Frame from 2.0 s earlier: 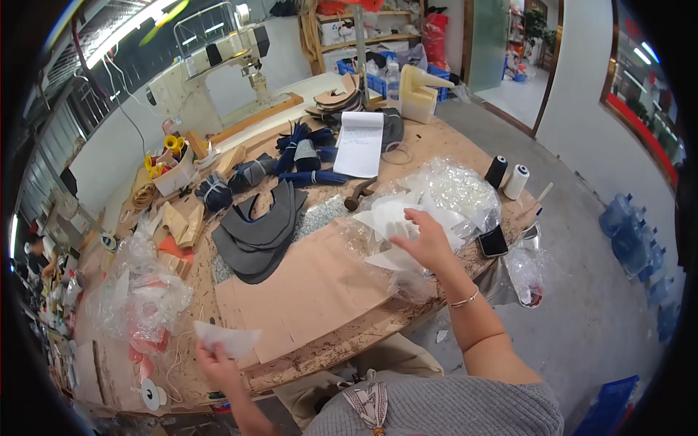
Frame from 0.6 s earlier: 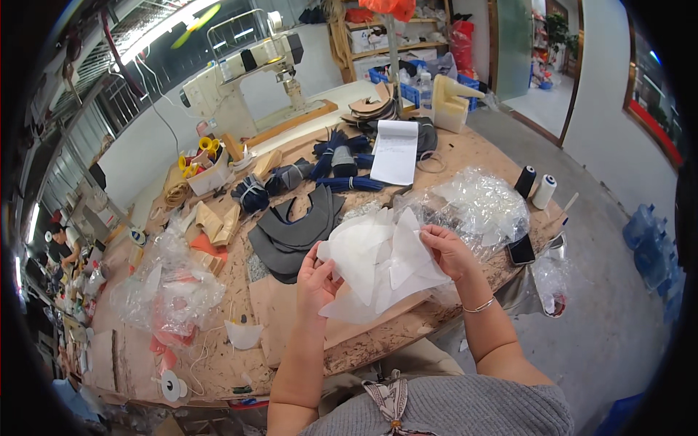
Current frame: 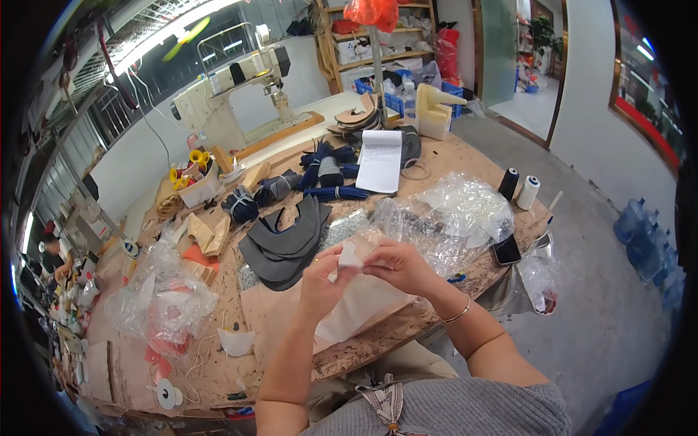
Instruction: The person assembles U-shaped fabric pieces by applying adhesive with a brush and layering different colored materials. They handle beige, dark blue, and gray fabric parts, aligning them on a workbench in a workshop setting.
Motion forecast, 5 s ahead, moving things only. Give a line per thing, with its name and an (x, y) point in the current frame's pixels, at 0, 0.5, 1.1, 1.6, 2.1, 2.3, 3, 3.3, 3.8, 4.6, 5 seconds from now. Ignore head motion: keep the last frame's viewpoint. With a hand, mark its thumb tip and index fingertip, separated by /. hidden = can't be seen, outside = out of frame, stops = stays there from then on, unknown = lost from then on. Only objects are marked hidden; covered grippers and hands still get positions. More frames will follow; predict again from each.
bunch of white fabric pieces: (351, 259) (328, 276) (290, 264) (253, 297) (403, 211) (415, 223) stops
small white crescent fabric piece: hidden hidden (340, 316) (356, 276) (383, 294) (402, 280) (367, 286) (386, 271) hidden hidden hidden
stack of gray U-shaped fabric pieces: (279, 249) (279, 249) (279, 249) (279, 249) (279, 249) (279, 249) (279, 249) (279, 249) (280, 244) (278, 227) (275, 232)
left hand: (355, 265)/(350, 259) (307, 248)/(309, 258) (258, 251)/(263, 264) (214, 288)/(229, 265) (372, 205)/(370, 200) (395, 272)/(398, 251) (361, 289)/(364, 294) (339, 301)/(343, 300) (312, 254)/(296, 232) (299, 248)/(283, 232) (310, 259)/(292, 235)
right hand: (368, 273)/(367, 263) (359, 302)/(351, 298) (359, 308)/(360, 304) (370, 269)/(369, 267) (404, 278)/(404, 281) (416, 277)/(414, 275) (378, 284)/(378, 266) (403, 262)/(402, 261) (444, 232)/(452, 211) (472, 116)/(471, 122) (471, 97)/(464, 98)

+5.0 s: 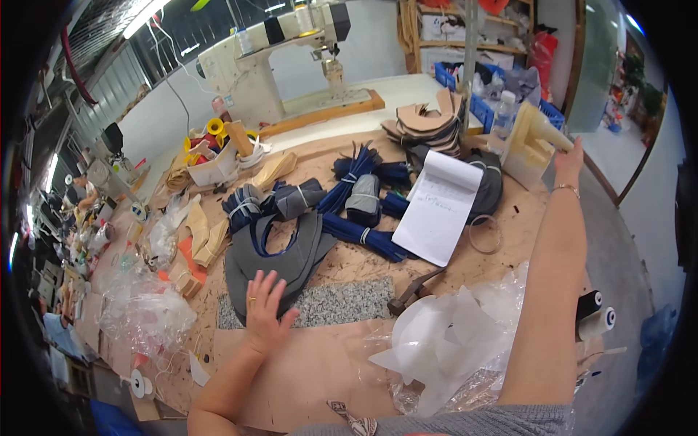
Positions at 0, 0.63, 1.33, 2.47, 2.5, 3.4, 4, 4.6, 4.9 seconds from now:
bunch of white fabric pieces: (442, 340) (523, 313) (513, 351) (513, 351) (517, 346) (558, 273) (550, 283) stops
yellowish plastic glue pot: (530, 147) (536, 184) (318, 322) (308, 336) (313, 336) (454, 323) (448, 322) (429, 302) (415, 288)
clear plastic bag of white pieces: (502, 316) (546, 284) (550, 336) (550, 336) (553, 331) (576, 272) stops
left hand: (302, 316)/(286, 283) (468, 351)/(505, 321) (232, 398)/(244, 399) (302, 356)/(316, 284) (306, 357)/(321, 285) (470, 338)/(475, 262) (464, 330)/(469, 262) (442, 294)/(457, 235) (435, 278)/(444, 223)
right hand: (578, 137)/(568, 134) (593, 141)/(587, 144) (257, 370)/(268, 357) (422, 373)/(429, 352) (441, 362)/(451, 338) (508, 278)/(520, 262) (621, 322)/(608, 323) outside outside

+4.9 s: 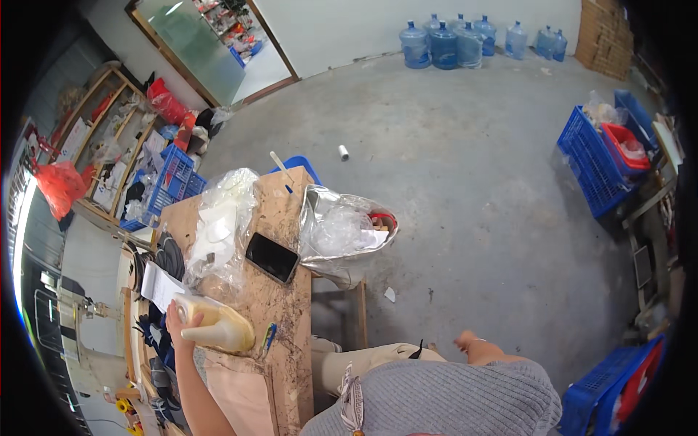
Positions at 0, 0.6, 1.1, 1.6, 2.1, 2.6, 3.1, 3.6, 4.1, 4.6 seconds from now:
yellowish plastic glue pot: (213, 325) (221, 308) (209, 337) (215, 349) (209, 320) stops
black thread spool: hidden hidden hidden (324, 211) (324, 211) (324, 211) (334, 215) (329, 135) (330, 215) (320, 253)
white thread spool: (344, 153) (344, 153) (344, 153) (344, 153) (344, 153) (344, 153) (363, 156) (330, 130) (355, 196) (351, 227)
left hand: (199, 313)/(171, 295) (206, 302)/(176, 289) (195, 336)/(168, 312) (208, 366)/(173, 330) (202, 345)/(173, 325) (322, 180)/(320, 182) (339, 222)/(331, 228) (335, 132)/(335, 143) (340, 211)/(342, 245) (325, 249)/(335, 269)
right hand: (452, 339)/(456, 341) (431, 302)/(436, 301) (405, 308)/(412, 283) (475, 293)/(478, 291) (447, 167)/(449, 167) (363, 141)/(364, 141) (353, 159)/(357, 154) (322, 135)/(325, 140) (349, 189)/(338, 207) (324, 222)/(326, 224)

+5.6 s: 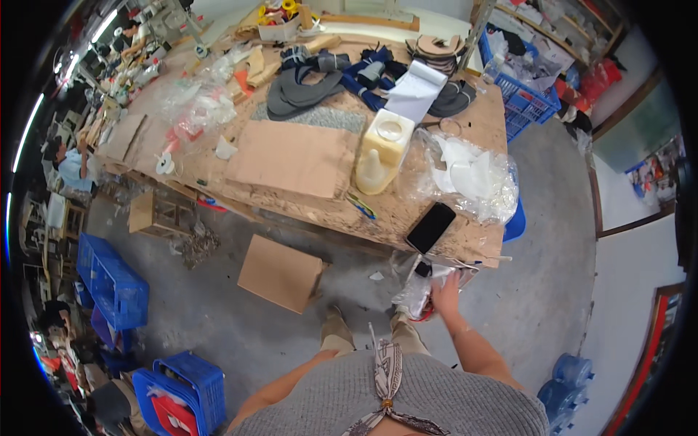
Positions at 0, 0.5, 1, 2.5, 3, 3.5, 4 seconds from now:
crumpled clear plastic bag: (196, 107) (196, 107) (196, 107) (196, 107) (196, 107) (192, 93) (193, 104)
left hand: (345, 357)/(343, 349) (305, 262)/(300, 266) (277, 287)/(276, 288) (214, 176)/(216, 172) (268, 91)/(269, 85) (233, 78)/(231, 74) (271, 65)/(268, 68)
right hand: (428, 287)/(441, 272) (425, 350)/(430, 348) (369, 299)/(372, 299) (287, 132)/(292, 128) (283, 145)/(288, 128) (278, 150)/(285, 133) (275, 151)/(282, 135)

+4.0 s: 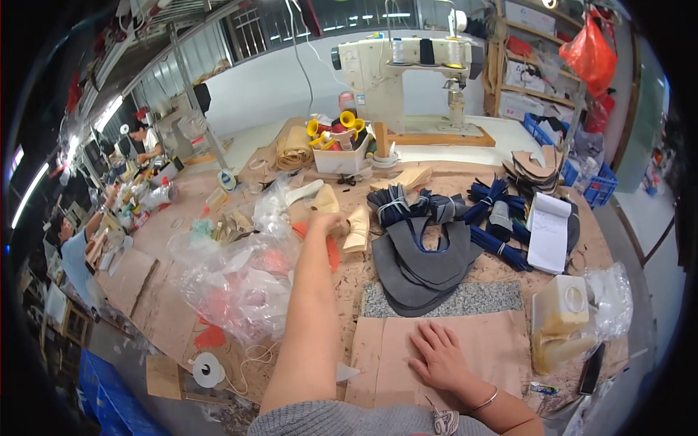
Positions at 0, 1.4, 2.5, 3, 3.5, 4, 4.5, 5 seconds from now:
tied bundle of gold fabric pieces: (326, 204) (307, 214) (326, 234) stops
stack of beige-gold U-shaped pieces: (408, 179) (408, 179) (391, 166) (431, 379) (432, 368) (358, 408) (382, 367) (448, 390)
left hand: (342, 212)/(333, 214) (321, 217)/(318, 214) (419, 179)/(406, 169) (416, 379)/(416, 346) (415, 400)/(419, 376) (334, 431)/(341, 413) (355, 380)/(389, 370) (442, 409)/(440, 378)
right hand: (413, 361)/(417, 336) (408, 358)/(412, 337) (407, 362)/(409, 337) (440, 354)/(446, 328) (437, 352)/(447, 333) (377, 277)/(403, 258) (402, 353)/(377, 355) (458, 386)/(452, 376)

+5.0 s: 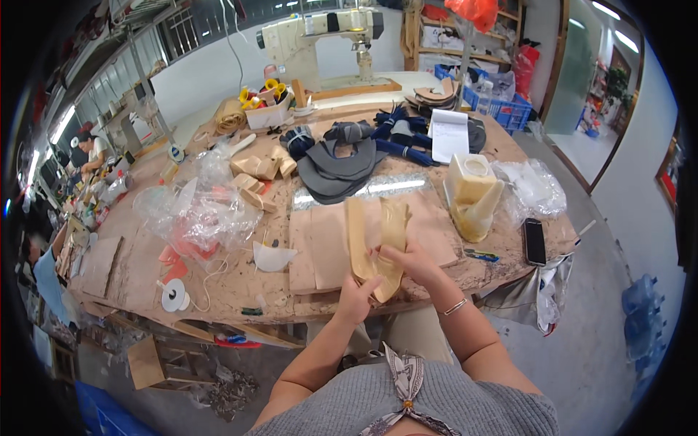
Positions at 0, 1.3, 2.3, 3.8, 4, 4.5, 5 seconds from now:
stack of beige-gold U-shaped pieces: (377, 256) (372, 248) (373, 251) (450, 240) (445, 242) (420, 284) (382, 250)
beige-gold U-shaped fabric piece: hidden (334, 246) (337, 248) (224, 203) (246, 272) (245, 286) (244, 282)
left hand: (380, 277)/(368, 250) (363, 276)/(362, 277) (366, 277)/(364, 276) (194, 224)/(200, 216) (224, 289)/(225, 286) (268, 312)/(252, 293) (242, 301)/(243, 289)
right hand: (383, 246)/(377, 243) (373, 281)/(378, 272) (379, 280)/(381, 275) (483, 234)/(466, 228) (458, 267)/(446, 248) (427, 303)/(421, 295) (392, 247)/(382, 240)

